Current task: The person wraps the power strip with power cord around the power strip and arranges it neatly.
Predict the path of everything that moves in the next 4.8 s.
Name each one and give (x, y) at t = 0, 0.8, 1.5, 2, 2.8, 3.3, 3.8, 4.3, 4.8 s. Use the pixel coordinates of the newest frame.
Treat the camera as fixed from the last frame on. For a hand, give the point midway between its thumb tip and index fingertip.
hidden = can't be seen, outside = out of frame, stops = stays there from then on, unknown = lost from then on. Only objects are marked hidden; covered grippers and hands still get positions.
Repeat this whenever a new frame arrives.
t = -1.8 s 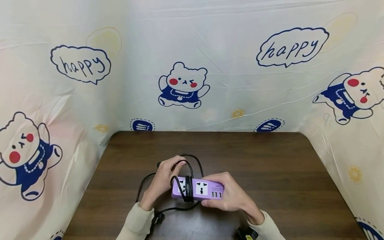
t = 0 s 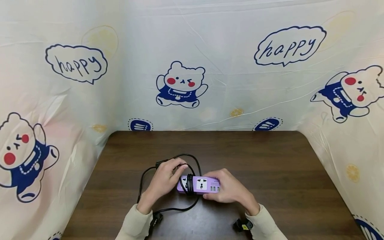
purple power strip with black cord: (198, 185) (201, 175) (203, 172) (206, 170) (208, 167) (210, 165) (217, 159) (221, 156) (214, 165)
left hand: (182, 167) (186, 177) (190, 180) (191, 180) (191, 180) (196, 182) (195, 182) (194, 185) (195, 181)
right hand: (196, 191) (198, 181) (200, 178) (203, 175) (205, 172) (206, 170) (212, 165) (217, 163) (210, 171)

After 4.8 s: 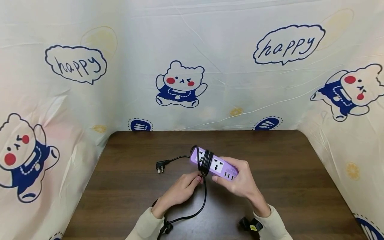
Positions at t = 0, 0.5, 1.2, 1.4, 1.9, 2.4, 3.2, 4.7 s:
purple power strip with black cord: (214, 165) (203, 174) (199, 188) (198, 190) (198, 191) (197, 192) (196, 189) (205, 170)
right hand: (209, 170) (200, 180) (197, 193) (196, 195) (195, 195) (195, 196) (194, 193) (205, 175)

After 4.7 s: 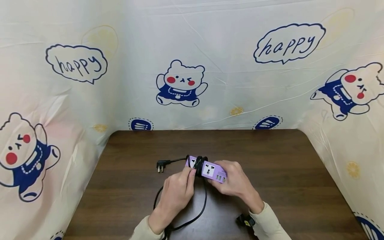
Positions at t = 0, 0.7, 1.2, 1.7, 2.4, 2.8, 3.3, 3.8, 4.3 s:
purple power strip with black cord: (206, 169) (210, 165) (213, 162) (226, 151) (216, 165) (214, 169) (208, 173) (199, 180) (194, 192)
left hand: (188, 175) (195, 180) (200, 182) (201, 184) (199, 188) (193, 182) (195, 179) (190, 171) (188, 173)
right hand: (206, 174) (209, 170) (211, 167) (223, 160) (214, 174) (211, 179) (206, 182) (196, 187) (194, 198)

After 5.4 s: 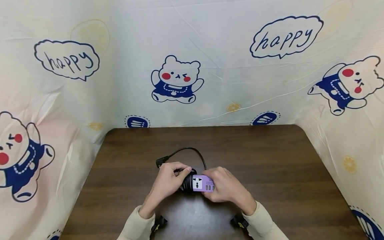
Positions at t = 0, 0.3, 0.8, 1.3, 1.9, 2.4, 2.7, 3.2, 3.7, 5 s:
purple power strip with black cord: (193, 183) (195, 176) (198, 170) (201, 166) (210, 157) (219, 151) (218, 152) (219, 153) (216, 157) (204, 175)
left hand: (186, 170) (186, 167) (186, 174) (192, 177) (196, 181) (198, 186) (200, 190) (197, 186) (195, 186) (188, 172)
right hand: (198, 187) (199, 179) (200, 175) (203, 170) (209, 164) (215, 159) (215, 160) (215, 161) (213, 167) (201, 185)

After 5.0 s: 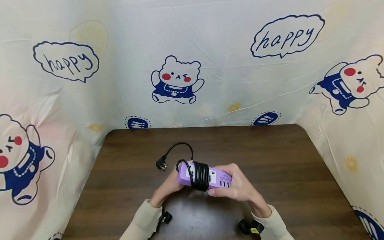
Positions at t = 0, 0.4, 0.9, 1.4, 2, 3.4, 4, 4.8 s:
purple power strip with black cord: (205, 177) (196, 187) (193, 190) (192, 189) (198, 172) (218, 153) (212, 158) (210, 163)
left hand: (189, 173) (189, 171) (183, 174) (185, 175) (190, 172) (200, 180) (201, 182) (196, 182)
right hand: (203, 187) (195, 195) (195, 200) (196, 196) (201, 180) (214, 161) (209, 170) (212, 173)

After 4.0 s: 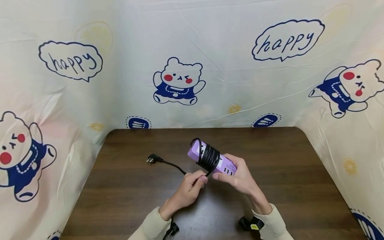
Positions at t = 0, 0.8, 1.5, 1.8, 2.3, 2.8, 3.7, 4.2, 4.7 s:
purple power strip with black cord: (212, 159) (211, 163) (220, 160) (208, 173) (190, 195) (189, 192) (189, 183) (197, 172) (204, 164)
left hand: (201, 182) (196, 183) (187, 171) (183, 170) (184, 164) (179, 164) (182, 169) (191, 176) (198, 177)
right hand: (209, 170) (212, 174) (218, 170) (213, 183) (196, 201) (193, 200) (193, 191) (199, 182) (204, 173)

